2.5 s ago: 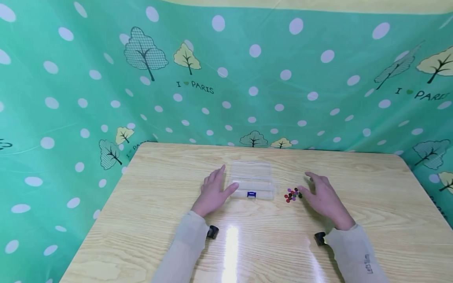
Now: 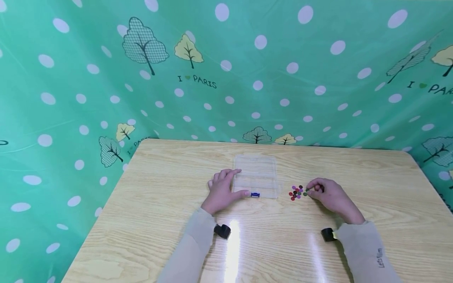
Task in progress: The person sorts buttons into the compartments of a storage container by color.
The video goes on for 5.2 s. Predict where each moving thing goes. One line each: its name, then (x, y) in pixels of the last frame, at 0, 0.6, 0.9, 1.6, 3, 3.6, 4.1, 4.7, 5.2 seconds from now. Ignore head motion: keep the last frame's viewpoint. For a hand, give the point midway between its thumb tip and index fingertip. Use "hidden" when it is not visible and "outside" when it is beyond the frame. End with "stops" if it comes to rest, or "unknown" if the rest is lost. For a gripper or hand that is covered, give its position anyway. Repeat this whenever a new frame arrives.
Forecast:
dark green button: (308, 189) (308, 190) (308, 189) (309, 186) (295, 179) (288, 178) (280, 179) (273, 177) (270, 177)
right hand: (307, 192) (307, 193) (308, 192) (307, 189) (295, 182) (287, 181) (279, 181) (272, 179) (269, 180)

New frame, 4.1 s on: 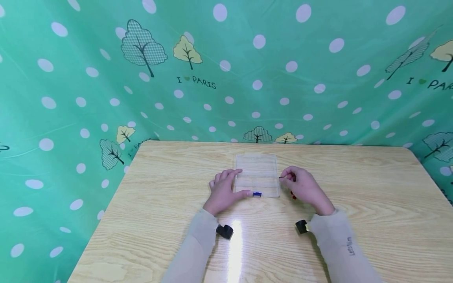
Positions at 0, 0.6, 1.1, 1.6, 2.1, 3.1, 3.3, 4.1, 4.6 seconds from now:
dark green button: (281, 178) (274, 176) (271, 177) (270, 179) stops
right hand: (280, 180) (273, 179) (270, 179) (268, 181) (268, 181) (270, 179) (273, 178) (289, 178) (298, 177)

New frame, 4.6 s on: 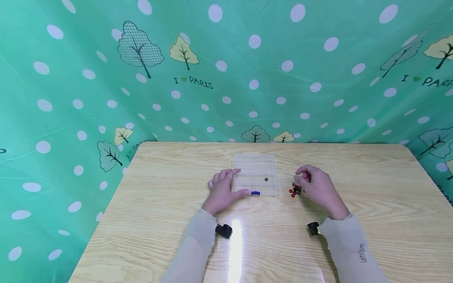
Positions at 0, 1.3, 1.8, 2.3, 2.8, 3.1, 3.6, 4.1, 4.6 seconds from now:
right hand: (296, 176) (302, 187) (302, 191) (302, 192) stops

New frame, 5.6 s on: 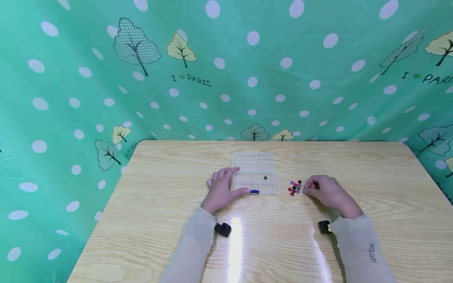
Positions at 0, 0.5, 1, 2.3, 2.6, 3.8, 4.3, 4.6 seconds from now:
gray-green button: (305, 188) (303, 185) (302, 184) (292, 180) (289, 180) (278, 178) (275, 178) (274, 177)
right hand: (304, 192) (303, 188) (301, 187) (291, 183) (290, 183) (278, 180) (274, 179) (273, 179)

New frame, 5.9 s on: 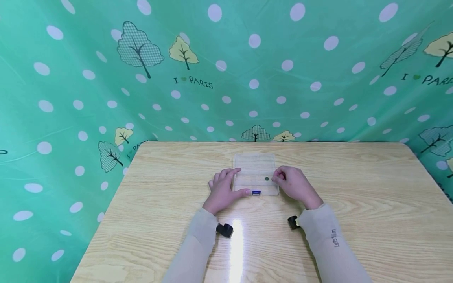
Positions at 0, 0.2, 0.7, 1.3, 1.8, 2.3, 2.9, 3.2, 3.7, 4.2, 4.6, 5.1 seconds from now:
right hand: (272, 179) (272, 179) (272, 179) (273, 178) (278, 177) (284, 177) (291, 178) (293, 179) (297, 180) (297, 183) stops

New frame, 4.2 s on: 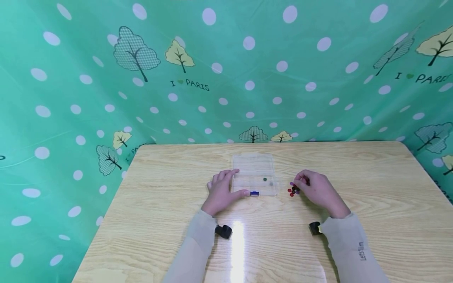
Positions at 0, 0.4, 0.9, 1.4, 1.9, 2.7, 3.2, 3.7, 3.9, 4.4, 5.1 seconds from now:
right hand: (295, 183) (295, 183) (296, 186) (297, 188) (298, 189) stops

